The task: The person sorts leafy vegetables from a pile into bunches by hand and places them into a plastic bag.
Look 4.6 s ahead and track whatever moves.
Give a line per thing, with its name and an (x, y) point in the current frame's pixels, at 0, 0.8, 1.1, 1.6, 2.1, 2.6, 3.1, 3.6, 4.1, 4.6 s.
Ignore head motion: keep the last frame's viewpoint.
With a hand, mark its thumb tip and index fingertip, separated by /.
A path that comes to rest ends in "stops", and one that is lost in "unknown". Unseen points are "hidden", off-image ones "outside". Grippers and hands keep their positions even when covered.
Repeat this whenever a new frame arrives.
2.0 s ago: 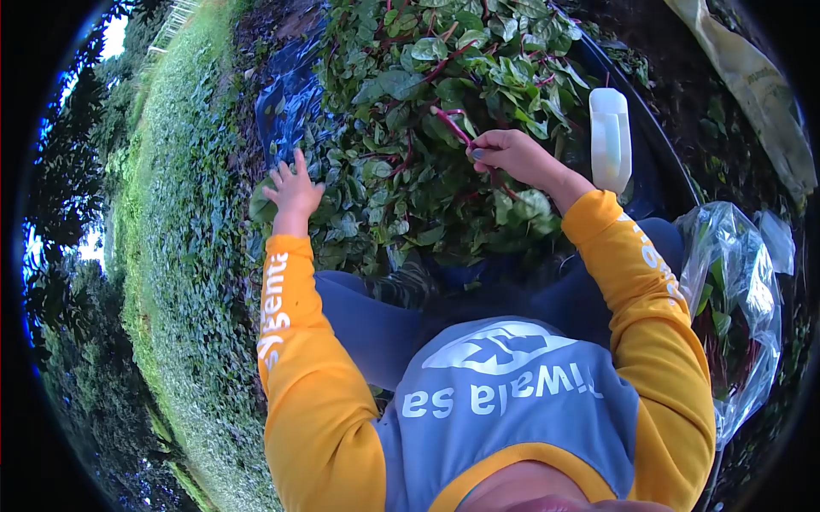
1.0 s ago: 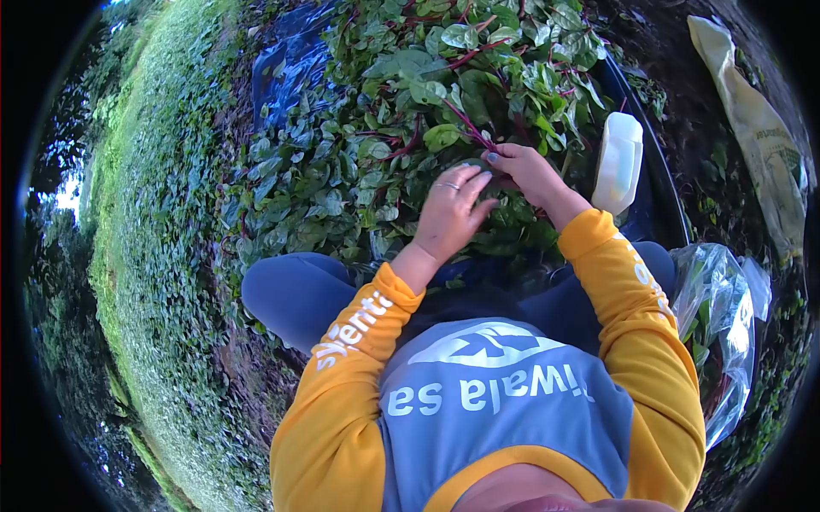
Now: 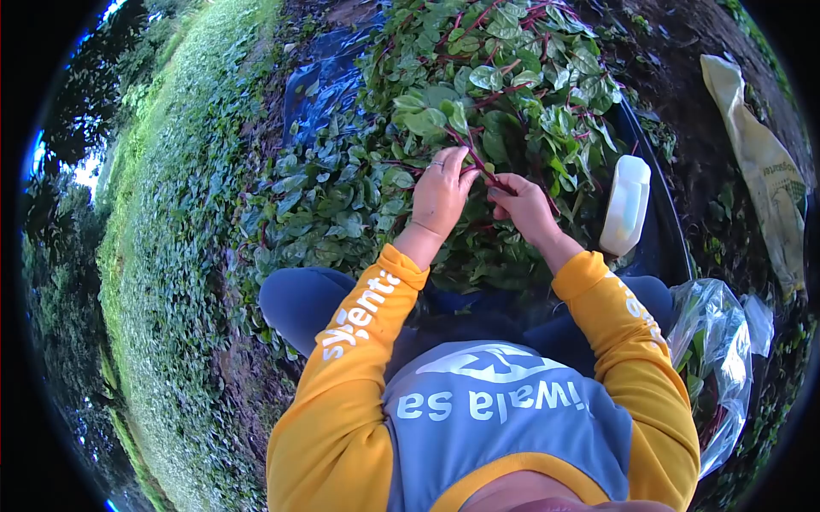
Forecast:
bunch of red-stemmed leafy greens: (479, 164) (466, 165) (467, 173) (472, 184) (457, 229) (475, 212) (497, 169) (487, 177) (472, 194) (489, 203)
left hand: (473, 171)/(468, 152) (438, 154)/(435, 136) (445, 159)/(441, 152) (445, 182)/(437, 179) (338, 179)/(331, 178) (471, 105)/(473, 97) (502, 145)/(513, 146) (456, 148)/(451, 144) (441, 174)/(432, 174) (501, 71)/(499, 57)
right hand: (490, 191)/(487, 182) (490, 196)/(490, 183) (491, 200)/(488, 185) (499, 198)/(495, 187) (477, 233)/(483, 229) (500, 212)/(496, 207) (523, 170)/(522, 164) (520, 181)/(516, 177) (502, 197)/(494, 186) (505, 195)/(501, 191)

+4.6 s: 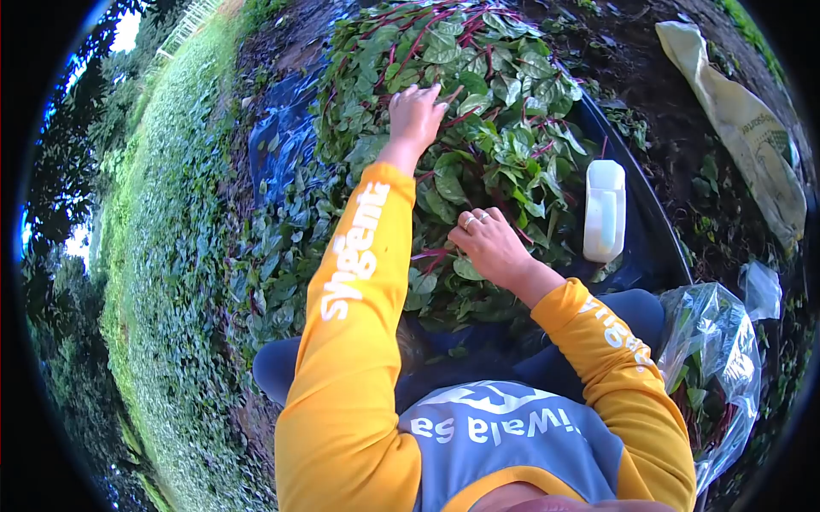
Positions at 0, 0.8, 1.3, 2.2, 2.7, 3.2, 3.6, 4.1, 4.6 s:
bunch of red-stemmed leafy greens: (451, 256) (461, 246) (453, 244) (449, 280) (446, 283) (450, 263) (449, 305) (452, 298) (440, 306)
left hand: (443, 104)/(438, 88) (426, 197)/(425, 198) (414, 211)/(412, 191) (411, 192)/(406, 181) (407, 173)/(407, 167) (447, 237)/(457, 231) (360, 224)/(367, 224) (391, 225)/(392, 216) (415, 256)/(424, 248)
right hand: (466, 244)/(461, 240) (476, 237)/(475, 234) (473, 242)/(465, 236) (464, 270)/(458, 265) (464, 267)/(459, 263) (466, 260)/(461, 254) (460, 282)/(459, 281) (472, 280)/(466, 278) (452, 280)/(449, 278)

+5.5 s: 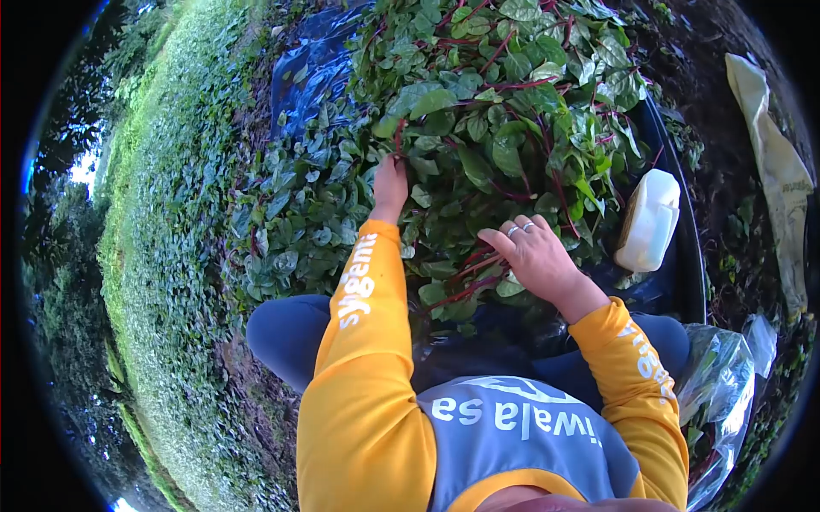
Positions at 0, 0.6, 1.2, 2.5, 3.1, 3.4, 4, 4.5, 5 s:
bunch of red-stemmed leafy greens: (482, 269) (501, 260) (489, 269) (498, 244) (496, 244) (502, 251) (507, 236) (495, 283) (501, 262)
left hand: (402, 161)/(398, 155) (469, 194)/(482, 186) (439, 176)/(440, 166) (466, 110)/(469, 100) (461, 99)/(476, 84) (495, 141)/(511, 132) (504, 189)/(515, 181) (428, 133)/(447, 152) (497, 100)/(499, 87)
right hand: (509, 251)/(499, 242) (527, 235)/(520, 224) (528, 236)/(515, 229) (527, 229)/(526, 222) (530, 223)/(526, 214) (531, 228)/(526, 217) (537, 219)/(534, 207) (507, 261)/(507, 258) (523, 238)/(518, 232)

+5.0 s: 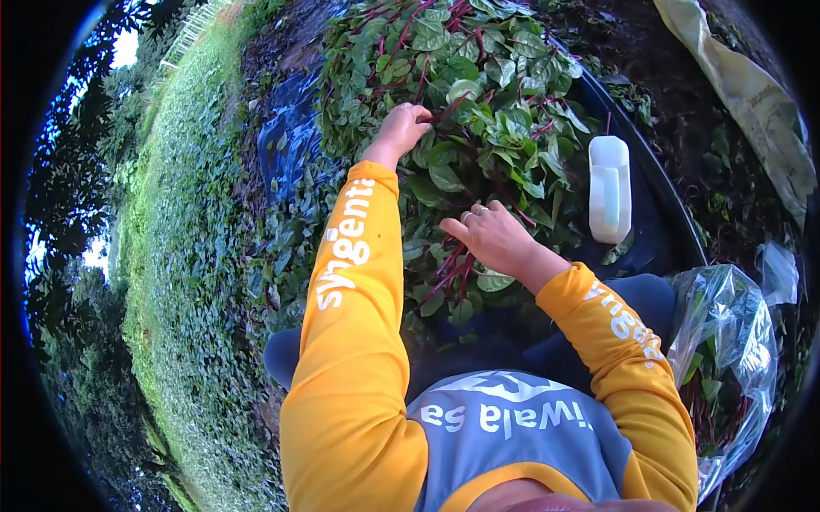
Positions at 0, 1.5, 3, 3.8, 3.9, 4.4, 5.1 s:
bunch of red-stemmed leafy greens: (456, 264) (445, 259) (452, 279) (450, 311) (445, 308) (443, 295) (446, 295)
left hand: (428, 127)/(428, 115) (387, 134)/(388, 124) (420, 191)/(432, 181) (463, 307)/(456, 251) (435, 244)/(428, 233) (441, 264)/(445, 254) (444, 267)/(447, 263)
right hand: (470, 239)/(466, 234) (464, 233)/(453, 224) (466, 254)/(455, 247) (473, 304)/(471, 295) (467, 297)/(464, 293) (457, 283)/(456, 273) (462, 276)/(462, 266)

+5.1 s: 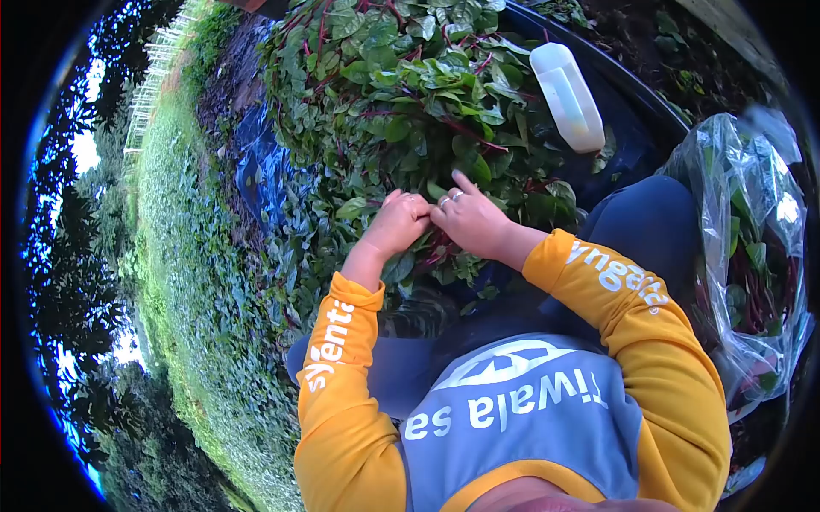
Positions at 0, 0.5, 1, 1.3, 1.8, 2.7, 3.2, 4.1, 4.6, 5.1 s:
bunch of red-stemmed leafy greens: (438, 246) (447, 254) (431, 249) (429, 237) (445, 231) (440, 236) (442, 238) (441, 227) (441, 235) (437, 251)
left hand: (428, 220)/(431, 216) (432, 115)/(441, 103) (394, 124)/(396, 107) (411, 192)/(422, 193) (467, 104)/(512, 91) (381, 129)/(372, 119) (387, 151)/(385, 142) (405, 213)/(391, 202) (431, 239)/(427, 219) (411, 245)/(414, 244)
right hand: (445, 221)/(443, 211) (453, 241)/(451, 233) (452, 231)/(445, 223) (449, 220)/(443, 207) (462, 216)/(459, 209) (463, 222)/(453, 210) (462, 224)/(454, 216) (461, 219)/(452, 208) (465, 238)/(451, 229) (461, 247)/(442, 236)

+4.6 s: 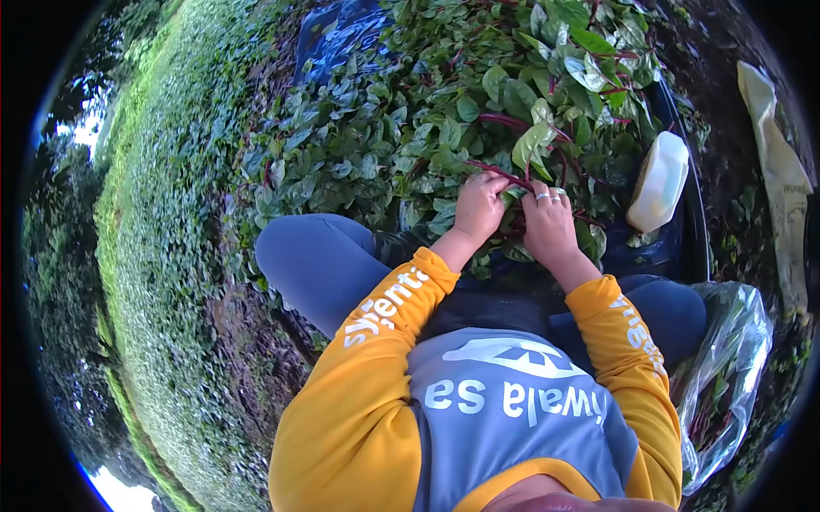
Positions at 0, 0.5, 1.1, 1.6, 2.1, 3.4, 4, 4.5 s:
bunch of red-stemmed leafy greens: (512, 200) (501, 209) (504, 204) (500, 205) (497, 201) (494, 210) (507, 221) (504, 217)
left hand: (498, 195)/(510, 176) (483, 188)/(483, 188) (466, 164)/(464, 163) (338, 145)/(333, 143) (439, 164)/(438, 146) (481, 172)/(473, 173) (508, 240)/(514, 188) (498, 235)/(501, 200)
right hand: (532, 218)/(528, 201) (524, 222)/(517, 201) (531, 216)/(524, 195) (529, 219)/(524, 195) (526, 216)/(518, 196) (519, 222)/(513, 208) (522, 221)/(520, 207) (520, 219)/(516, 194)

